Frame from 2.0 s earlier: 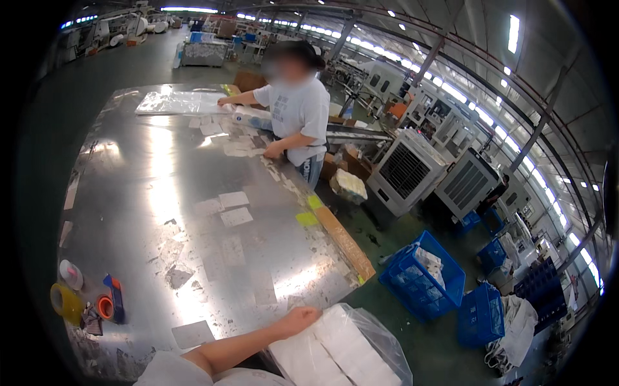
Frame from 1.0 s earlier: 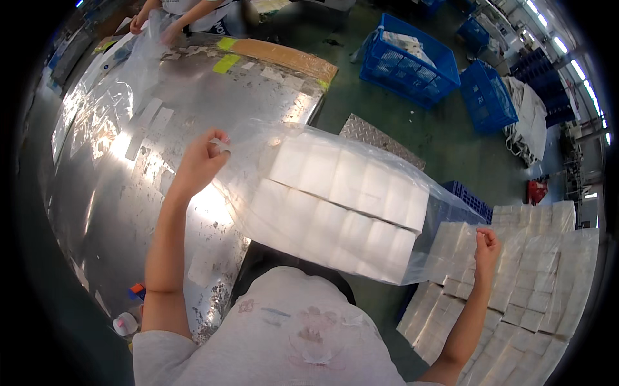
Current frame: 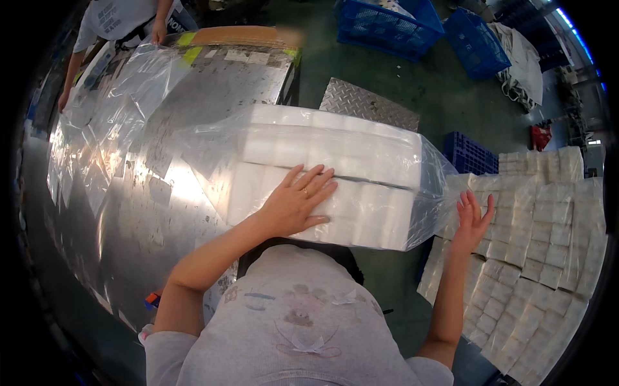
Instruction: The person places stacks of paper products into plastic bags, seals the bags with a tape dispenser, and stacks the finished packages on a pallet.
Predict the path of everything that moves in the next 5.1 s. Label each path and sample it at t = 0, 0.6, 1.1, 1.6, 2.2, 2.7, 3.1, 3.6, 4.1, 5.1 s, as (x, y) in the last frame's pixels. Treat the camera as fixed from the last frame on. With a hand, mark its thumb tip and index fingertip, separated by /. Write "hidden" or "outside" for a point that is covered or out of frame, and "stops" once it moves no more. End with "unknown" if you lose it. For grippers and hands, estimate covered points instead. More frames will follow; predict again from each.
clear plastic bag of white paper rolls: (329, 178) (331, 177) (328, 179) (324, 174) (331, 173) (311, 163) (307, 155) (318, 155) (323, 163) (333, 162)
left hand: (325, 218)/(333, 184) (332, 201)/(334, 168) unknown
right hand: (473, 206)/(480, 193) (416, 193)/(422, 181) (401, 153)/(411, 138) (367, 164)/(360, 141) (359, 192)/(342, 169) (358, 189)/(344, 166) (367, 188)/(350, 162) (367, 187)/(350, 160) (352, 188)/(347, 158) (415, 160)/(436, 145)

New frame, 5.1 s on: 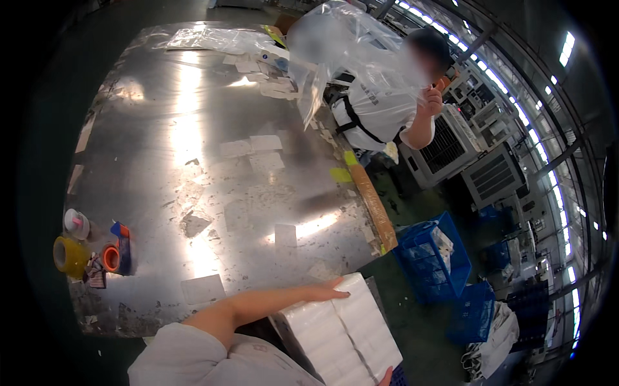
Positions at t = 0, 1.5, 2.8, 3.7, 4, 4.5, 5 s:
blue and orange tape dispenser: (118, 251) (173, 236) (369, 379) outside outside outside outside
left hand: (350, 295)/(342, 278) (176, 263)/(173, 255) (386, 350)/(361, 355) (414, 328)/(403, 326) (398, 327)/(389, 322) (397, 345)/(394, 344) (397, 345)/(401, 343)
right hand: (385, 368)/(402, 369) (341, 337)/(360, 326) outside/(373, 383) outside outside outside outside

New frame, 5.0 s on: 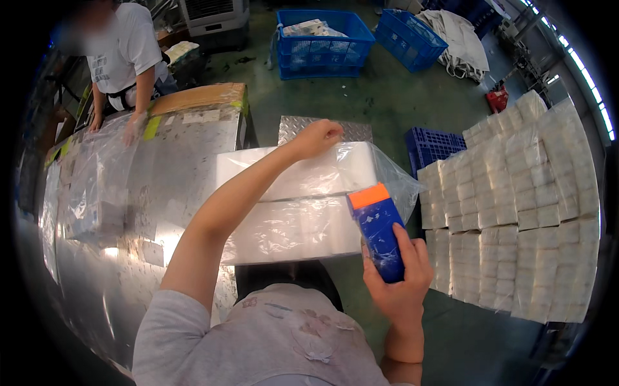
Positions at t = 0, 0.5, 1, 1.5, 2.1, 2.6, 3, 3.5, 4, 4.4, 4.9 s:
blue and orange tape dispenser: (378, 230) (394, 175) (424, 148) (449, 116) (414, 63) (368, 73) (306, 85) (497, 93) (445, 120) (370, 197) (364, 219)
left hand: (337, 139)/(340, 132) (324, 168)/(323, 144) (329, 185)/(327, 152) (314, 168)/(329, 152) (322, 198)/(334, 191) (331, 166)/(340, 169) (333, 123)/(377, 131) (433, 143)/(438, 177) (349, 176)/(344, 190) (264, 169)/(262, 178) (278, 146)/(271, 149)
right hand: (371, 260)/(398, 226) (399, 201)/(416, 158) (433, 139)/(441, 114) (455, 94)/(460, 78) (415, 52)/(427, 41) (374, 67)/(389, 50) (337, 80)/(350, 53) (548, 132)/(542, 103) (482, 190)/(481, 139) (429, 262)/(436, 208) (389, 269)/(402, 228)

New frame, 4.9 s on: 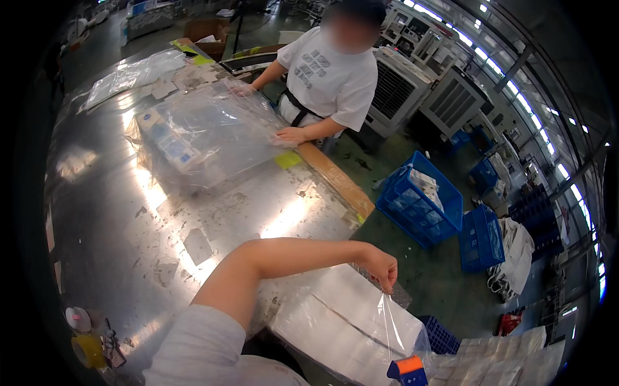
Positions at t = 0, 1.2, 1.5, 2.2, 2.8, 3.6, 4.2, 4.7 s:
blue and orange tape dispenser: (409, 372) (380, 359) (370, 354) (365, 362) (367, 353) (382, 360) stops
left hand: (389, 294)/(382, 291) (385, 275)/(389, 261) (311, 317)/(337, 263) (330, 313)/(355, 268) (401, 328)/(402, 320) (404, 318)/(397, 310) (399, 330)/(407, 313) (396, 333)/(405, 313)
right hand: outside (358, 361)/(386, 345) (349, 362)/(373, 340) (362, 318)/(380, 296) (352, 366)/(378, 351) (371, 368)/(395, 358) (369, 368)/(396, 358) (374, 364)/(389, 363)

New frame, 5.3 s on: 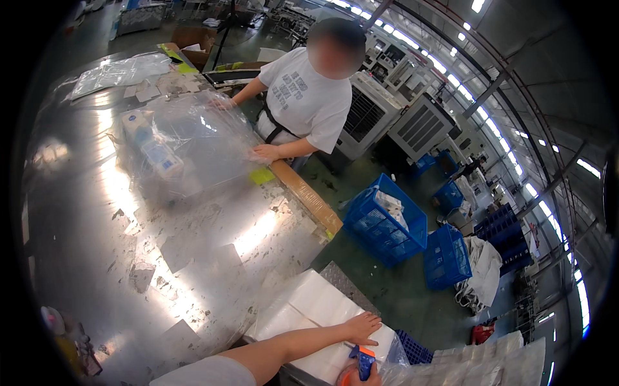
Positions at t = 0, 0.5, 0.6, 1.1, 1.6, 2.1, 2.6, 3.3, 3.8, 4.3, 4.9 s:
clear plastic bag of white paper rolls: (324, 330) (324, 330) (324, 330) (324, 330) (324, 330) (324, 330) (324, 330) (324, 330) (321, 340) (319, 336) (329, 343)
blue and orange tape dispenser: (361, 365) (360, 364) (360, 363) (363, 366) (359, 367) (362, 374) outside outside outside outside (361, 379)
left hand: (375, 344)/(379, 323) (373, 345)/(378, 324) (372, 344)/(378, 323) (373, 345)/(379, 326) (370, 343)/(377, 324) (364, 340)/(373, 322) (361, 355)/(376, 337) (337, 385)/(361, 379) (340, 330)/(350, 309) (333, 321)/(323, 301) (313, 320)/(308, 302)
right hand: (352, 372)/(370, 367) (352, 373)/(374, 364) (352, 373)/(374, 364) (355, 375)/(373, 366) (350, 375)/(372, 366) (347, 385)/(370, 376) outside outside outside outside outside

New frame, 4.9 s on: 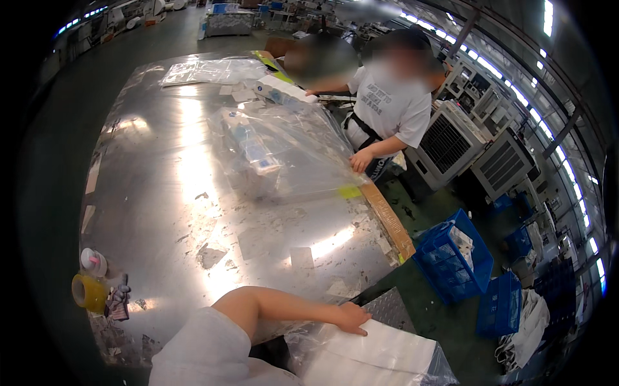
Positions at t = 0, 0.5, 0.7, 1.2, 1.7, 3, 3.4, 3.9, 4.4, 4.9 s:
clear plastic bag of white paper rolls: (368, 362) (370, 362) (370, 362) (370, 362) (370, 362) (370, 362) (370, 362) (374, 363) (388, 375) (381, 372)
blue and orange tape dispenser: outside (414, 377) (392, 377) (378, 370) outside outside outside (436, 376) outside outside
left hand: (363, 336)/(365, 319) (402, 347)/(386, 363) (402, 345)/(385, 373) (386, 326)/(379, 333) (370, 308)/(358, 310) outside outside (293, 333)/(296, 332) (361, 291)/(355, 292) (372, 337)/(372, 334)
right hand: outside outside outside outside/(399, 376) outside outside outside (434, 383)/(439, 373) outside outside

